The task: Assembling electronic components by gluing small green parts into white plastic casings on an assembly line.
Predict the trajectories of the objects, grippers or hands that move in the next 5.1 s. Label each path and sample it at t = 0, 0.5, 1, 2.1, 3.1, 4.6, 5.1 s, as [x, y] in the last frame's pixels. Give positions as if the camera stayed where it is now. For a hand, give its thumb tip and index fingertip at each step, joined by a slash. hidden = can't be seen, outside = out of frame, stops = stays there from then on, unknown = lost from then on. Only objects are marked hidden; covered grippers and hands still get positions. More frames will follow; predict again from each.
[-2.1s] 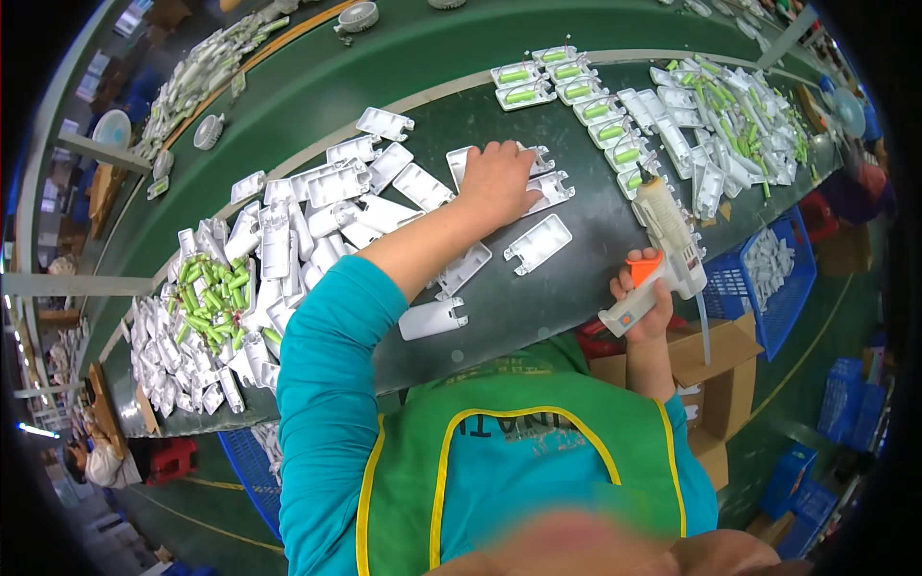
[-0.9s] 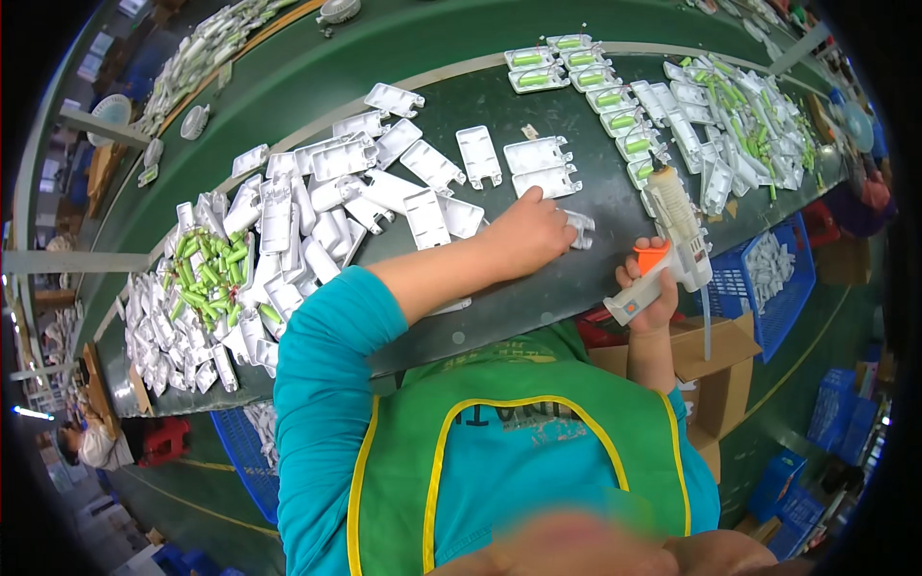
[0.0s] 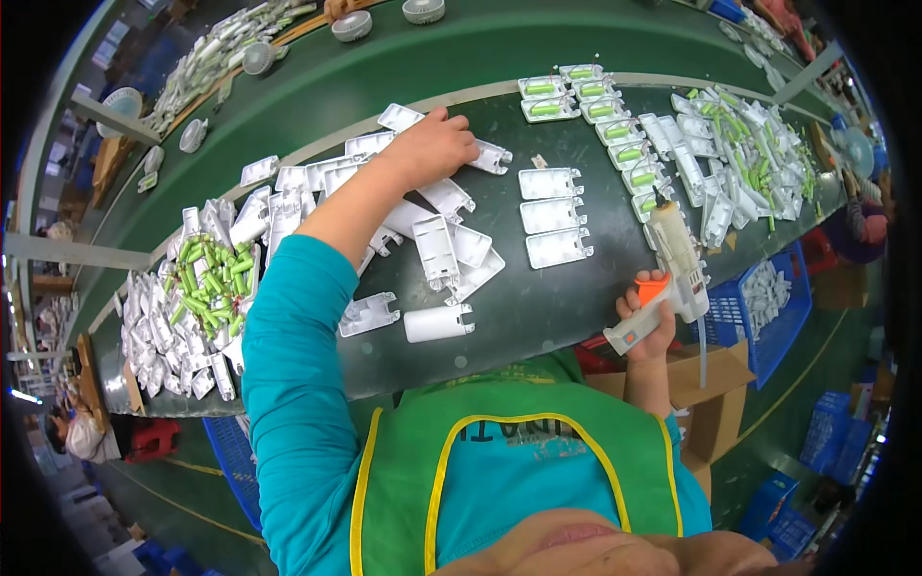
white plastic casing: [484, 156] [549, 154] [541, 161] stops
white plastic casing: [435, 251] [435, 251] [431, 269] [564, 306] [563, 296] stops
white plastic casing: [468, 243] [468, 243] [468, 243] [468, 243] [474, 253] [487, 223] [506, 223]
white plastic casing: [478, 274] [478, 274] [478, 274] [478, 274] [483, 297] [499, 255] [514, 255]
left hand: [458, 160]/[461, 158] [532, 168]/[530, 168] [447, 224]/[475, 219] [570, 289]/[577, 280] [478, 286]/[471, 270] [480, 245]/[480, 240] [496, 247]/[495, 237]

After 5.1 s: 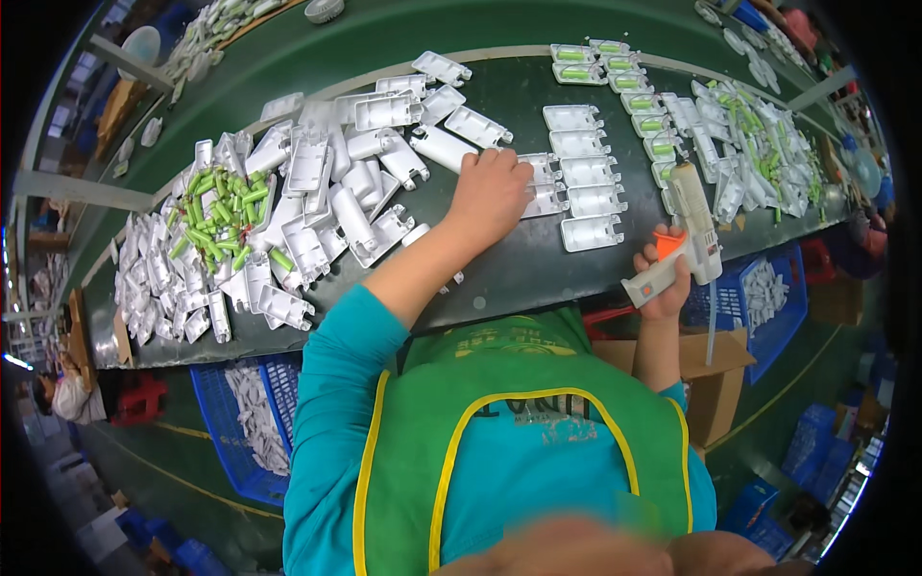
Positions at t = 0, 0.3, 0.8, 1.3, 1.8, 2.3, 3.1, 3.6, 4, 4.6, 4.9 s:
white plastic casing: [434, 258] [437, 265] [467, 262] [538, 250] [542, 229] stops
white plastic casing: [442, 148] [442, 148] [442, 148] [442, 148] [442, 148] [449, 152] [477, 140] [510, 139] stops
white plastic casing: [478, 128] [478, 128] [478, 128] [478, 128] [478, 128] [478, 128] [479, 102] [507, 113] [517, 118] [510, 115] [510, 115]
left hand: [521, 194]/[522, 184] [439, 263]/[457, 249] [460, 267]/[480, 243] [528, 263]/[544, 249] [541, 249]/[553, 227] [448, 156]/[473, 141] [463, 115]/[484, 101] [490, 124]/[493, 124] [505, 128]/[502, 124] [209, 159]/[209, 146] [201, 185]/[206, 172]

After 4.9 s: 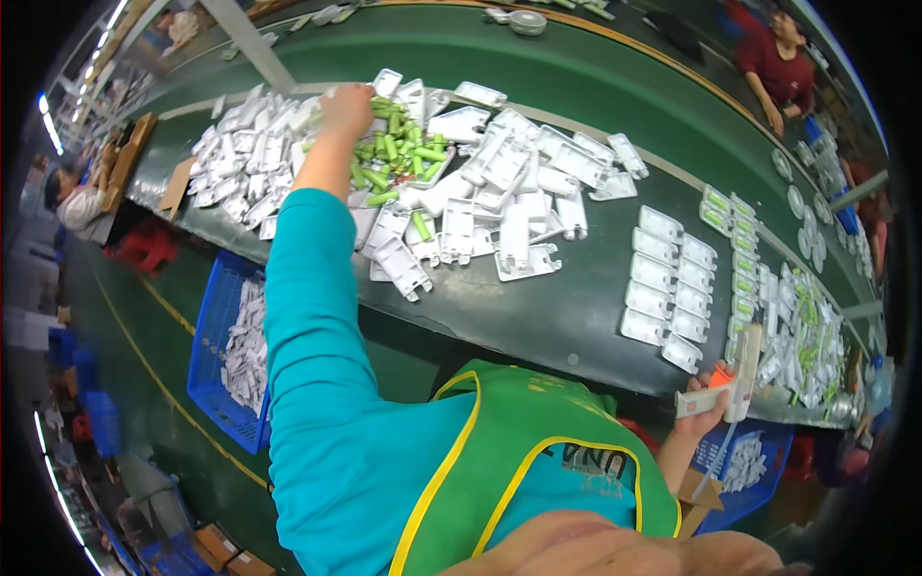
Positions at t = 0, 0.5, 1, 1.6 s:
hot glue gun: [743, 377] [740, 375] [798, 331] [745, 280]
small green battery: hidden [464, 91] [606, 314] [600, 315]
left hand: [361, 106]/[370, 98] [467, 109]/[466, 99] [597, 320]/[606, 307] [590, 320]/[598, 308]
right hand: [726, 391]/[729, 366] [724, 390]/[727, 366] [788, 358]/[775, 332] [738, 297]/[723, 299]

